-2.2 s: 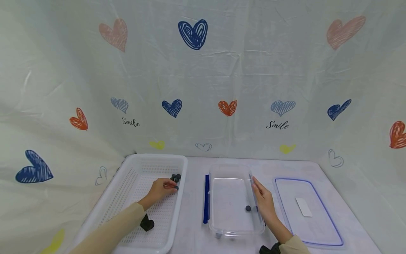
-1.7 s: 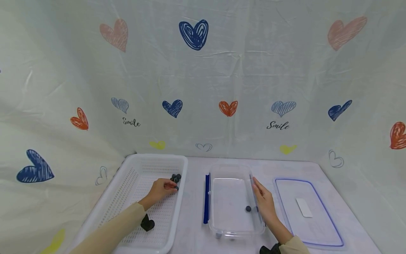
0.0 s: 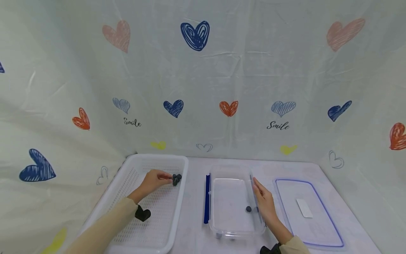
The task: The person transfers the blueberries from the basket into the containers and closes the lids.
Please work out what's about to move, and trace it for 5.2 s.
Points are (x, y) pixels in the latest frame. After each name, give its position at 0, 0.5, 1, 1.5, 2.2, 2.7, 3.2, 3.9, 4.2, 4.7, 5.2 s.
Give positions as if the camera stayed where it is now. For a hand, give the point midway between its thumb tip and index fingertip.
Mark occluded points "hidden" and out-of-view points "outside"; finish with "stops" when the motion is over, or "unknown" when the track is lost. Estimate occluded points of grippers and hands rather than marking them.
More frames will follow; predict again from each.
blueberry: (172, 179) (169, 169) (172, 167) (184, 164) (208, 168) (219, 173) (226, 177) (234, 178) stops
left hand: (168, 181) (165, 170) (168, 167) (181, 165) (205, 168) (217, 173) (224, 179) (225, 179) (220, 173) (203, 163) (182, 163)

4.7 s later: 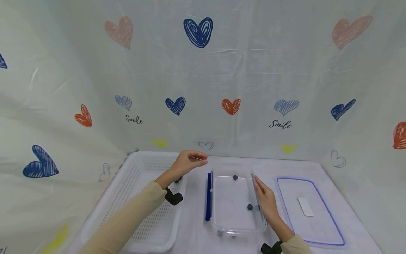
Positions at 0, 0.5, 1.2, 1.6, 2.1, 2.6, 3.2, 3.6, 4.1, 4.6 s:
left hand: (204, 161) (183, 161) (168, 166) (167, 171) (169, 175) (169, 176) (171, 178) (171, 178) (170, 177) (168, 172)

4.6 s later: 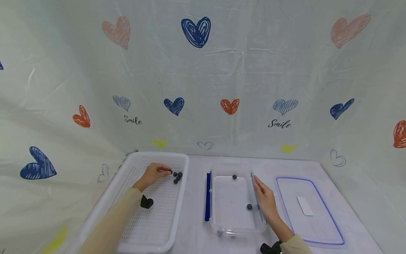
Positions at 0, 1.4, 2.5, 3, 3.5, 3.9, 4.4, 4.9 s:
blueberry: (171, 171) (186, 159) (211, 164) (220, 168) (225, 226) stops
left hand: (167, 173) (181, 160) (208, 165) (218, 168) (220, 172) (215, 168) (197, 160) (179, 160)

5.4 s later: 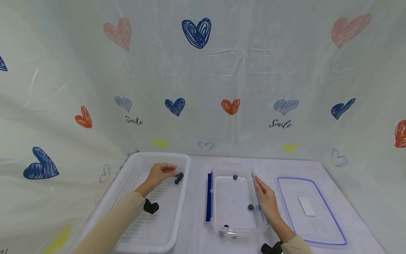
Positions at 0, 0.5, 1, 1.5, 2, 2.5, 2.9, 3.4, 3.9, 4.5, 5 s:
blueberry: (176, 182) (176, 182) (177, 181) (177, 181) (176, 178) (173, 173) (174, 169) (176, 166) (179, 166) (192, 168) (205, 169)
left hand: (173, 172) (174, 181) (174, 183) (174, 183) (173, 180) (170, 175) (171, 170) (171, 168) (174, 167) (187, 169) (199, 169)

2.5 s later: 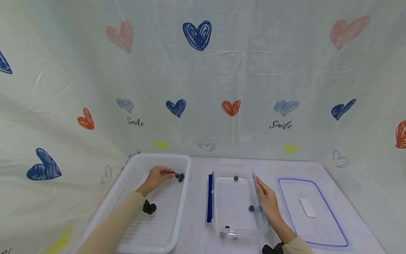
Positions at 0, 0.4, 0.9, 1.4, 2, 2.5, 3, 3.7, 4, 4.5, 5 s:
blueberry: (174, 174) (175, 169) (177, 167) (179, 167) (193, 169) (206, 169) (221, 174) (228, 177) (241, 192) stops
left hand: (171, 175) (172, 171) (172, 169) (175, 168) (187, 169) (200, 170) (214, 175) (223, 178) (222, 177) (213, 170) (191, 163)

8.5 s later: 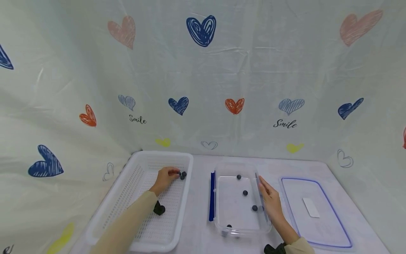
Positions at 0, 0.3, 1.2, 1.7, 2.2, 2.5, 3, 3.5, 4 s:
blueberry: (180, 173) (179, 174) (170, 164) (167, 161) (170, 161) (174, 160) (186, 162) (199, 165) (209, 166)
left hand: (177, 175) (175, 174) (166, 165) (164, 162) (165, 161) (171, 161) (183, 163) (196, 165) (206, 166)

